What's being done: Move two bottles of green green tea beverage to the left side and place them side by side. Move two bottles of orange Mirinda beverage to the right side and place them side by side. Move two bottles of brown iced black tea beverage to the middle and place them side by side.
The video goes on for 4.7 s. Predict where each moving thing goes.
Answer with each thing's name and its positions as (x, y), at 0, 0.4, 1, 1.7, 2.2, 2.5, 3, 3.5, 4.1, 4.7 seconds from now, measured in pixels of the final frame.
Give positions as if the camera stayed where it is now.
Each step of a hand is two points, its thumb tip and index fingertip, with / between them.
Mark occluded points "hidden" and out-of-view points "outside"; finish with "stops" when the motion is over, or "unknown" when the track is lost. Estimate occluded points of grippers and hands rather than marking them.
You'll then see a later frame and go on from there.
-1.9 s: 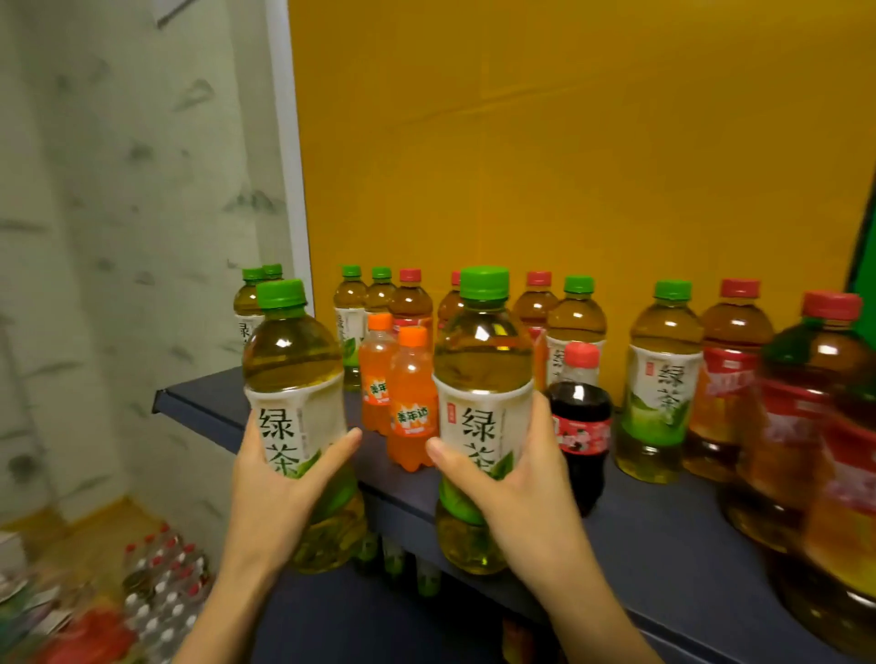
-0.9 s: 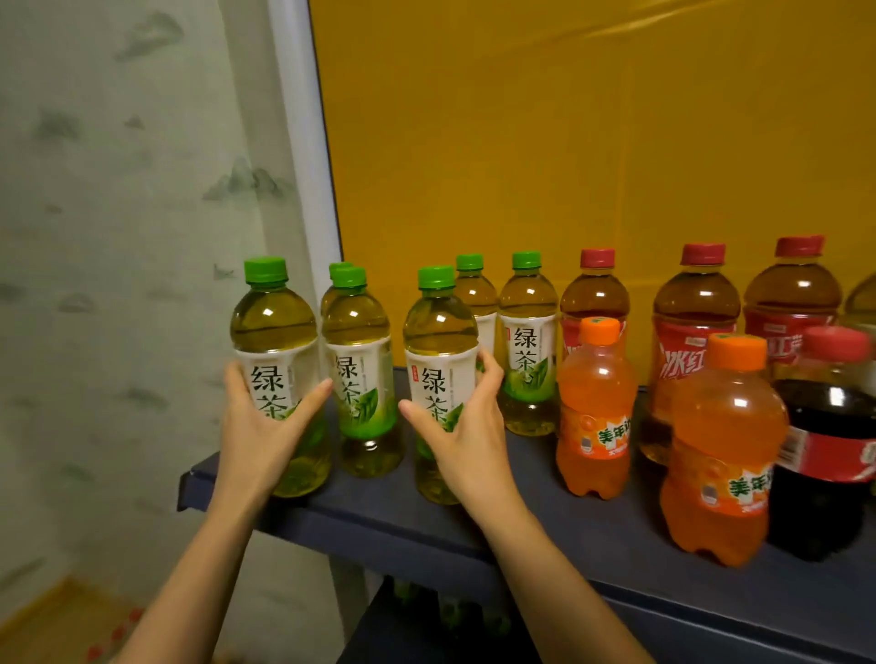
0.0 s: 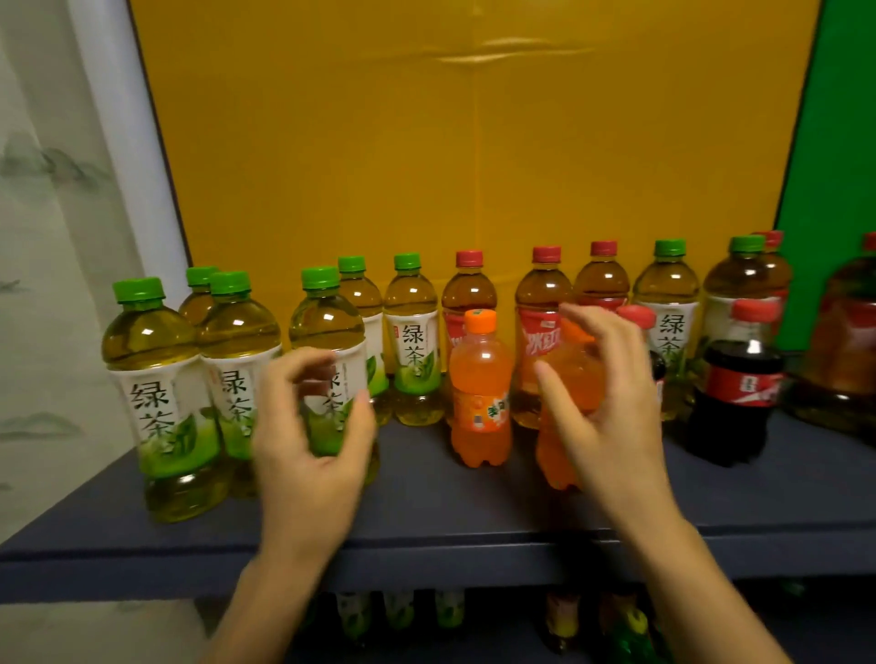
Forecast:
orange Mirinda bottle: (480, 390) (481, 389) (500, 399) outside outside outside outside outside outside outside
orange Mirinda bottle: (568, 404) (563, 407) (605, 418) outside outside outside outside outside outside outside
left hand: (367, 388)/(340, 347) (520, 386)/(457, 330) (540, 394)/(509, 357) outside outside outside outside outside outside outside
right hand: (533, 360)/(554, 303) (520, 403)/(580, 300) (563, 436)/(599, 381) outside outside outside outside outside outside outside

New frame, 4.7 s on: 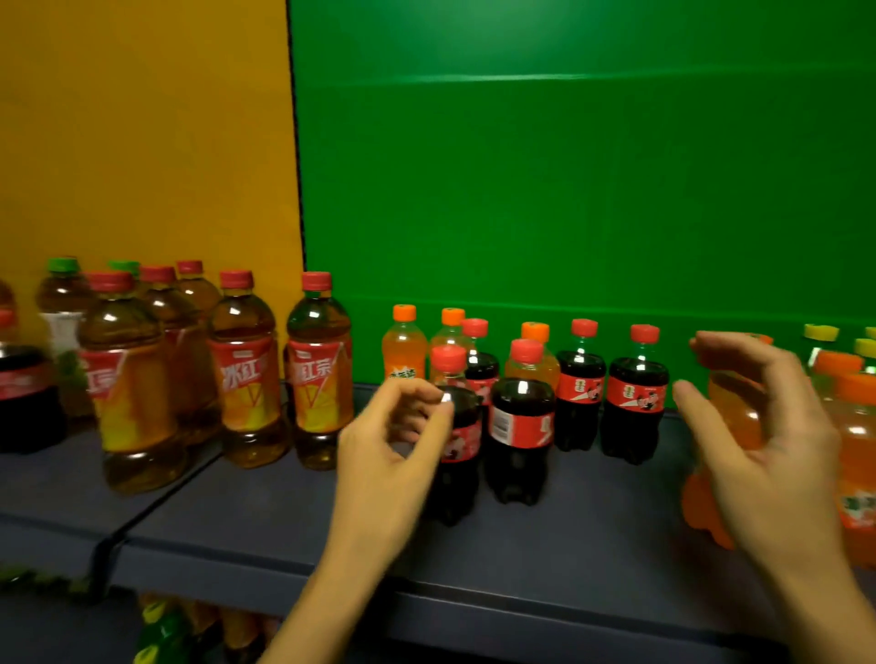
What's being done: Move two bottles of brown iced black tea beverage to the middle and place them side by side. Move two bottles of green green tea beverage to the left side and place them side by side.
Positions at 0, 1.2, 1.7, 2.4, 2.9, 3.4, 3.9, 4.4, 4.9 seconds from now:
iced black tea bottle: (246, 372) (238, 390) outside (63, 370) (72, 376) stops
iced black tea bottle: (320, 372) (305, 385) (198, 367) (194, 362) (106, 330) stops
green tea bottle: (68, 335) (68, 335) (68, 335) (68, 335) (68, 335) (68, 335) (67, 324) (59, 322) outside
green tea bottle: (126, 271) (126, 271) (126, 271) (126, 271) (126, 271) (126, 271) (125, 340) (86, 334) outside
left hand: (454, 405)/(451, 403) (266, 394)/(237, 356) (28, 375)/outside (62, 379)/(72, 345) outside (19, 259)/(29, 230) (67, 315)/(68, 277) (59, 311)/(73, 275) outside
right hand: (679, 383)/(694, 333) (263, 379)/(315, 348) (157, 370)/(209, 328) (181, 350)/(218, 331) (110, 299)/(166, 267) (41, 226)/(88, 211) (99, 313)/(154, 276) (79, 312)/(133, 296) outside/(31, 82)

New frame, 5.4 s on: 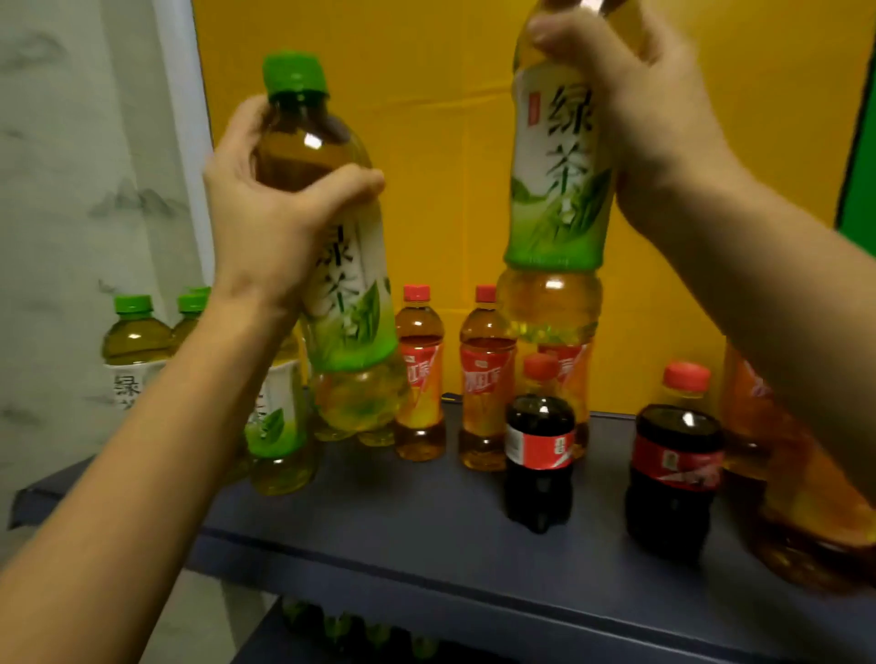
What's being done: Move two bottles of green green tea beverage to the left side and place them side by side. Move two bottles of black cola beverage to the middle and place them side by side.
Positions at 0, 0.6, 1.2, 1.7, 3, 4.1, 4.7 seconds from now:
green tea bottle: (328, 246) (175, 422) (190, 405) (169, 393) hidden hidden hidden
green tea bottle: (564, 157) (339, 409) (320, 392) (306, 391) hidden hidden hidden
cola bottle: (539, 445) (539, 445) (539, 445) (539, 445) outside outside outside
cola bottle: (675, 461) (675, 461) (675, 461) (675, 461) outside outside outside
left hand: (380, 169)/(332, 121) (244, 362)/(187, 306) (223, 340)/(187, 313) (248, 367)/(213, 327) outside outside outside
right hand: (536, 45)/(561, 31) (313, 352)/(365, 311) (305, 348)/(355, 314) (399, 371)/(411, 323) outside outside outside

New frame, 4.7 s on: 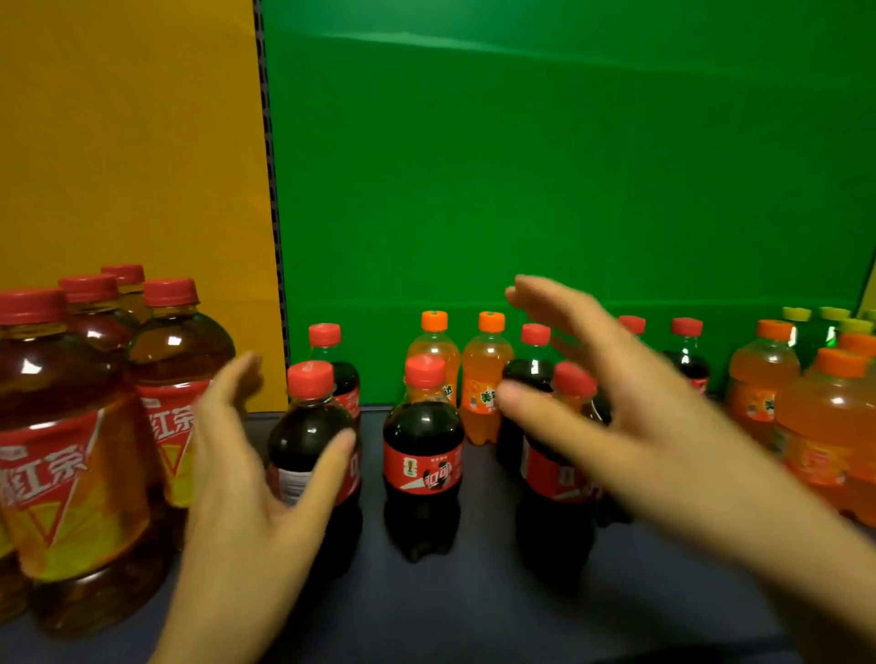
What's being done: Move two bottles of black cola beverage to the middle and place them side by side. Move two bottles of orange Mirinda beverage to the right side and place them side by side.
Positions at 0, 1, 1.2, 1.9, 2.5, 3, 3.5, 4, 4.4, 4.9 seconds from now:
orange Mirinda bottle: (434, 353) (438, 381) (436, 379) (684, 104) (787, 463) (775, 454) stops
orange Mirinda bottle: (486, 376) (483, 382) (484, 379) (823, 139) outside outside stops
cola bottle: (631, 331) (631, 331) (631, 331) (631, 331) (631, 331) (631, 331) (631, 331) (639, 384) (675, 297) (820, 118)
cola bottle: (686, 359) (686, 359) (686, 359) (686, 359) (686, 359) (686, 359) (686, 359) (676, 372) (720, 292) outside
left hand: (373, 439)/(273, 339) (442, 381)/(443, 330) (443, 376)/(442, 327) (745, 29)/outside outside/(786, 362) outside/(777, 311) (673, 335)/(614, 267) (648, 383)/(624, 340) (698, 284)/(642, 243) outside
right hand: (480, 398)/(491, 270) (477, 376)/(486, 347) (472, 374)/(486, 345) (814, 72)/(834, 37) outside outside (682, 318)/(656, 281) (682, 373)/(650, 351) (707, 285)/(691, 236) outside/(837, 99)

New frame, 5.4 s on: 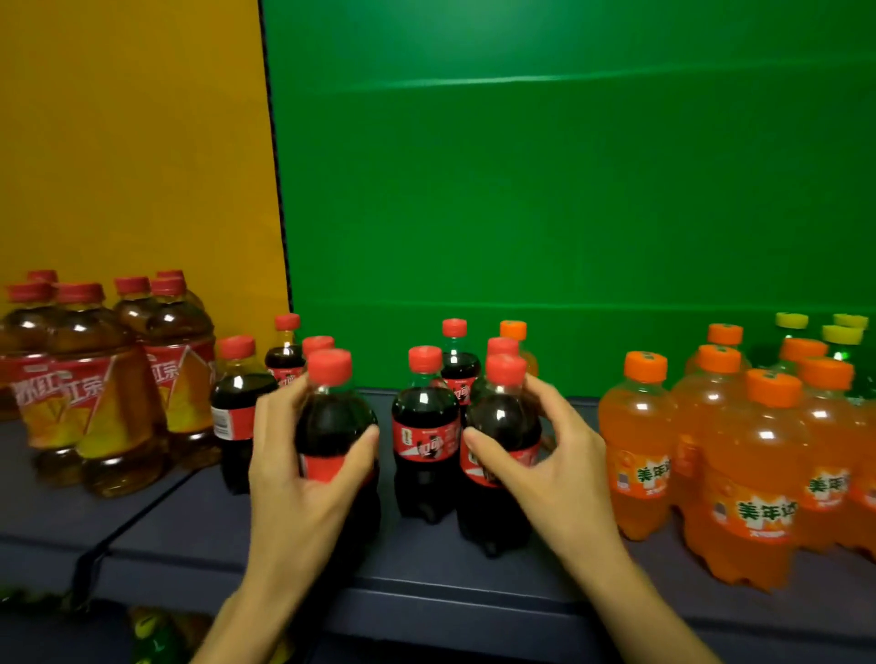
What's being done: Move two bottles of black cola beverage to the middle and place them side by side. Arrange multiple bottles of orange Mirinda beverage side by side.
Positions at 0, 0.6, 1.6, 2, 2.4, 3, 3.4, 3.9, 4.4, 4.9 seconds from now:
orange Mirinda bottle: (705, 418) (705, 418) (705, 418) (705, 418) (705, 418) (705, 418) (650, 402) (625, 385) (629, 376) (629, 376)
orange Mirinda bottle: (865, 472) (865, 472) (865, 472) (865, 472) (865, 472) outside outside outside outside outside
cola bottle: (335, 459) (294, 438) (265, 439) (324, 447) hidden hidden hidden hidden hidden hidden
cola bottle: (500, 455) (461, 445) (435, 441) (443, 436) stops
orange Mirinda bottle: (824, 455) (824, 455) (824, 455) (824, 455) (824, 455) (803, 450) (703, 419) (665, 407) (662, 397) (662, 397)
orange Mirinda bottle: (798, 359) (798, 359) (798, 359) (798, 359) (798, 359) (798, 359) (798, 359) (746, 402) (750, 413) (727, 414)
left hand: (374, 433)/(335, 372) (356, 428)/(292, 371) (303, 429)/(283, 383) (554, 465)/(549, 460) outside outside/(822, 407) (815, 447)/(724, 390) (764, 425)/(684, 370) (758, 405)/(708, 351) (756, 403)/(711, 333)
right hand: (457, 438)/(492, 379) (425, 430)/(492, 361) (429, 428)/(468, 376) (673, 430)/(657, 404) outside outside outside (816, 414)/(817, 364) (802, 402)/(800, 329) (770, 394)/(772, 324)

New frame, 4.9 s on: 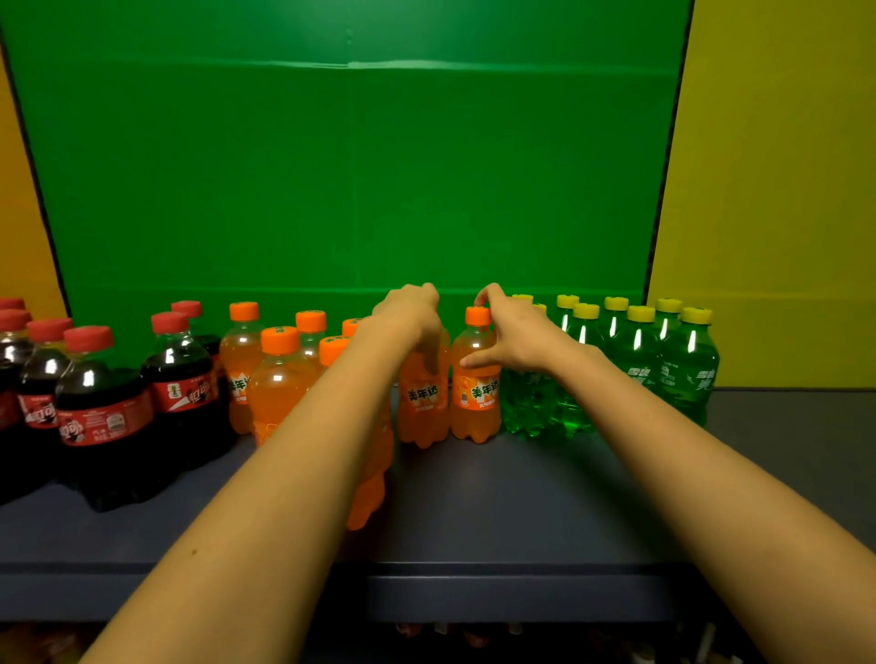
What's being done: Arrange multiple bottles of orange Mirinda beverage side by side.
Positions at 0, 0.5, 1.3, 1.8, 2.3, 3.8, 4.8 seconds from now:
orange Mirinda bottle: (312, 349) (312, 349) (312, 349) (312, 349) (312, 349) (312, 349) (298, 330)
orange Mirinda bottle: (476, 376) (458, 363) (421, 330) (421, 330) (421, 330) (421, 330) hidden
orange Mirinda bottle: (359, 459) (359, 459) (359, 459) (359, 459) (359, 459) (359, 459) (335, 371)
orange Mirinda bottle: (353, 331) (353, 331) (376, 384) (381, 392) (409, 370) (416, 399) (416, 399)
orange Mirinda bottle: hidden hidden (426, 302) (465, 210) (488, 384) (472, 405) (472, 405)
left hand: (440, 372)/(424, 311) (430, 316)/(409, 299) (375, 378)/(378, 356) (380, 383)/(381, 359) (403, 362)/(430, 323) (331, 293)/(330, 289) (299, 352)/(310, 332)
right hand: (457, 363)/(476, 302) (423, 298)/(441, 273) (414, 318)/(429, 307) (449, 182)/(472, 175) (469, 363)/(480, 342) (441, 352)/(438, 320) (309, 346)/(337, 315)

